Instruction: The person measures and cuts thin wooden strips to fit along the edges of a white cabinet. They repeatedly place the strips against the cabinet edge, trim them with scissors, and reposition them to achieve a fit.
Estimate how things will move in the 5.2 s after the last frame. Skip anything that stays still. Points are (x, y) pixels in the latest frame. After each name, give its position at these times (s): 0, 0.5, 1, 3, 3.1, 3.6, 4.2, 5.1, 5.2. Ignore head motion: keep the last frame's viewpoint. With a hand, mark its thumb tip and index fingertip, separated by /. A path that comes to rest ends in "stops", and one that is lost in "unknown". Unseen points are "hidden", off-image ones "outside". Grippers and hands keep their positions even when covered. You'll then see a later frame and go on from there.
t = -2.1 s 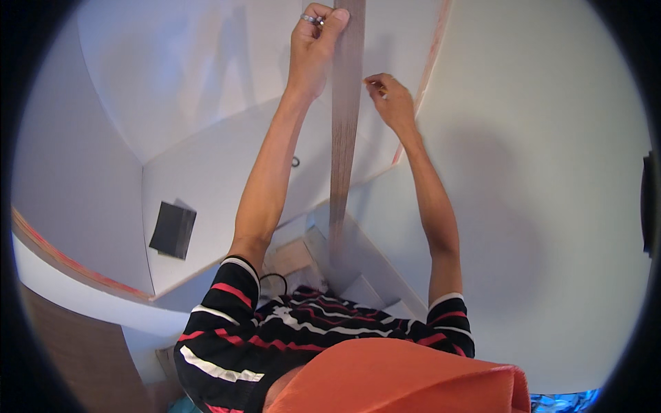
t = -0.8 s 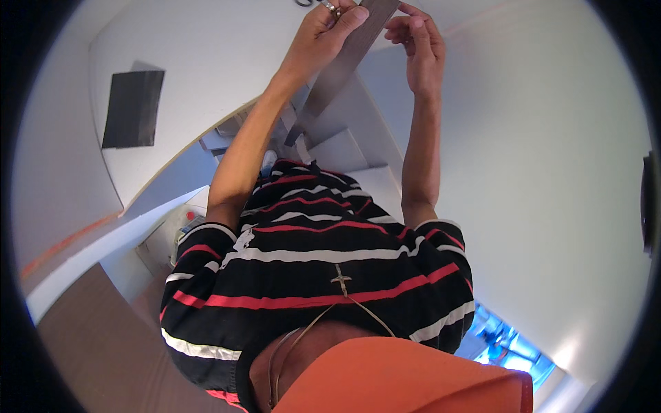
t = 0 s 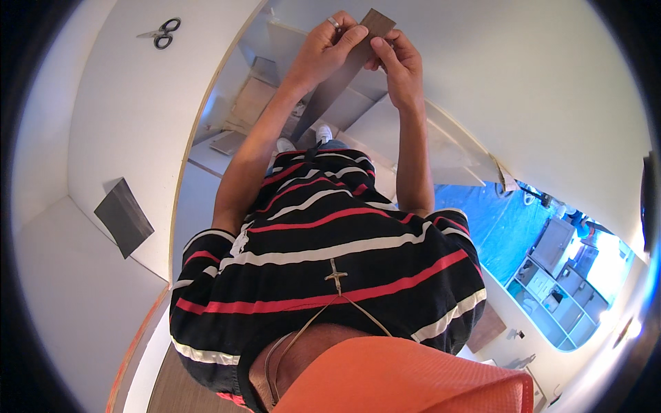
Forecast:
wood-grain edge banding strip: (336, 81) (316, 52) (296, 55) (416, 190) (418, 189) (426, 210) (423, 217) stops
black-handled scissors: (159, 34) (159, 34) hidden (397, 234) (395, 233) (381, 242) (391, 235) (394, 231) (392, 229)
left hand: (362, 32)/(355, 42) (336, 67)/(338, 67) (302, 50)/(313, 57) (399, 202)/(400, 201) (402, 204)/(403, 203) (421, 213)/(415, 212) (416, 215)/(414, 216) stops
right hand: (375, 40)/(371, 40) (360, 36)/(361, 36) (334, 10)/(343, 2) (386, 230)/(381, 222) (382, 230)/(377, 222) (369, 242)/(361, 229) (377, 240)/(362, 221) (377, 229)/(368, 215) (374, 224)/(369, 213)

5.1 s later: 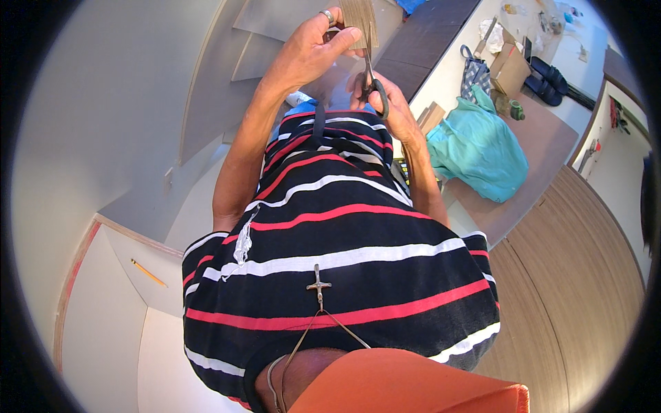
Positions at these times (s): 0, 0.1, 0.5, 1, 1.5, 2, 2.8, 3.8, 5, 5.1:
wood-grain edge banding strip: (357, 17) (358, 17) (354, 18) (349, 17) (344, 17) (342, 17) (337, 16) hidden (337, 20) (338, 21)
left hand: (358, 33)/(364, 27) (358, 33)/(364, 26) (355, 35)/(360, 29) (348, 35)/(354, 30) (341, 33)/(349, 29) (342, 34)/(345, 34) (340, 35)/(345, 34) unknown
right hand: (364, 96)/(352, 92) (360, 95)/(351, 89) (359, 89)/(353, 93) (351, 92)/(349, 92) (346, 93)/(348, 95) stops

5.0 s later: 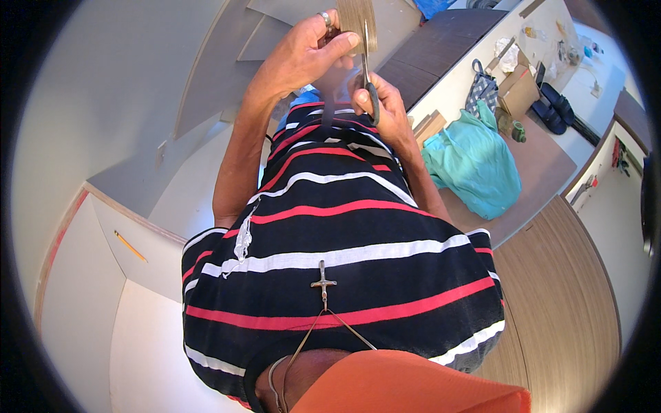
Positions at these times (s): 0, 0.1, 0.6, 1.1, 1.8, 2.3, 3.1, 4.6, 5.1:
wood-grain edge banding strip: (356, 17) (357, 17) (355, 19) (356, 20) (352, 15) (321, 9) (255, 24) (234, 13) (244, 2)
black-handled scissors: (367, 73) (368, 74) (366, 76) (368, 76) (366, 75) (358, 85) (311, 23) outside (282, 52)
left hand: (357, 40)/(364, 37) (358, 42)/(365, 39) (357, 44)/(364, 41) (358, 44)/(365, 43) (349, 34)/(347, 42) (317, 14)/(322, 23) (218, 40)/(220, 42) (193, 42)/(205, 32) (204, 31)/(213, 23)
right hand: (350, 94)/(352, 97) (350, 95)/(352, 97) (350, 96)/(354, 102) (354, 92)/(353, 99) (363, 92)/(356, 96) (363, 106)/(357, 107) (314, 55)/(304, 51) (281, 17)/(283, 11) (286, 73)/(283, 77)

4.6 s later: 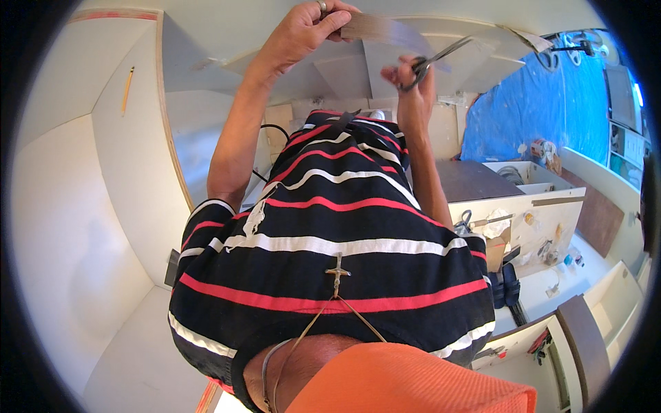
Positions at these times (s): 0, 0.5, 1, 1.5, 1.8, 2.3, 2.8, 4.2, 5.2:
wood-grain edge banding strip: (387, 31) (399, 32) (411, 37) (410, 38) (406, 38) (410, 37) (409, 37) (404, 34) (425, 91)
black-handled scissors: (428, 62) (375, 85) (378, 78) (380, 79) (378, 82) (379, 83) (379, 81) (372, 76) (440, 96)
left hand: (349, 15)/(358, 19) (363, 19)/(369, 21) (366, 24)/(369, 24) (363, 30)/(365, 28) (363, 31)/(365, 30) (364, 30)/(366, 29) (363, 31)/(365, 30) (356, 32)/(356, 31) (407, 105)/(405, 98)
right hand: (401, 65)/(404, 63) (364, 100)/(356, 101) (368, 92)/(358, 97) (376, 93)/(365, 101) (374, 95)/(361, 103) (372, 94)/(363, 104) (374, 93)/(361, 101) (364, 88)/(356, 96) (418, 105)/(434, 88)

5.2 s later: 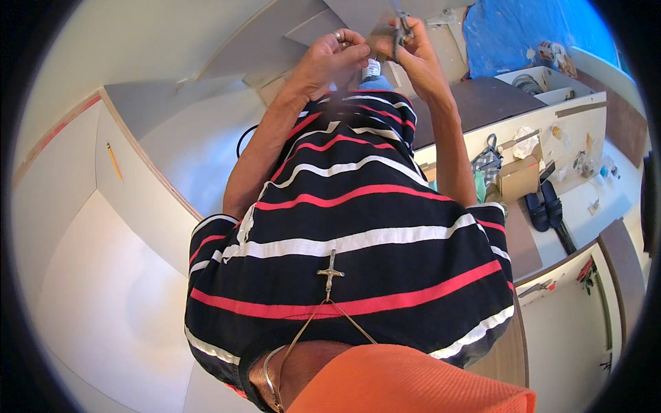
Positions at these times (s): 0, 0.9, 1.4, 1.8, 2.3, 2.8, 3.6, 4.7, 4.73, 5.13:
wood-grain edge banding strip: (380, 29) (404, 51) (385, 32) (387, 33) (385, 37) (383, 39) (384, 42) stops
black-handled scissors: (400, 28) (447, 77) (443, 79) (408, 102) (406, 105) (401, 95) (402, 97) (403, 99) (403, 99) (404, 93)
left hand: (365, 51)/(363, 44) (395, 83)/(403, 63) (383, 62)/(383, 43) (382, 59)/(382, 38) (385, 64)/(390, 40) (382, 69)/(387, 42) (382, 72)/(391, 38) (383, 76)/(393, 43) (383, 76)/(393, 43) (385, 70)/(393, 37)
right hand: (379, 46)/(391, 22) (416, 84)/(438, 72) (414, 96)/(418, 93) (396, 127)/(406, 129) (395, 129)/(407, 125) (387, 121)/(414, 117) (388, 122)/(414, 119) (389, 122)/(416, 123) (390, 122)/(416, 124) (393, 117)/(417, 119)

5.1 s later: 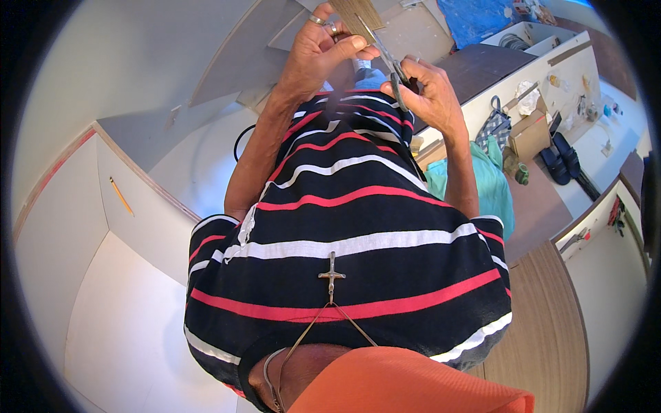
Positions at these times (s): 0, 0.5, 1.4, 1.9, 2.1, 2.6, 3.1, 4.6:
wood-grain edge banding strip: (357, 14) (358, 14) (356, 10) (357, 8) (349, 7) (346, 7) (350, 5) (339, 19)
black-handled scissors: (388, 62) (388, 61) (386, 55) (389, 57) (420, 52) (407, 15) (394, 30) (361, 63)
left hand: (361, 43)/(360, 10) (361, 43)/(361, 19) (361, 40)/(361, 9) (360, 37)/(359, 3) (354, 34)/outside (350, 31)/outside (348, 27)/outside (324, 57)/(336, 15)
right hand: (384, 88)/(409, 86) (382, 85)/(407, 83) (379, 80)/(407, 78) (384, 87)/(394, 75) (408, 74)/(399, 64) (375, 33)/(389, 15) (378, 43)/(395, 28) (375, 88)/(379, 89)

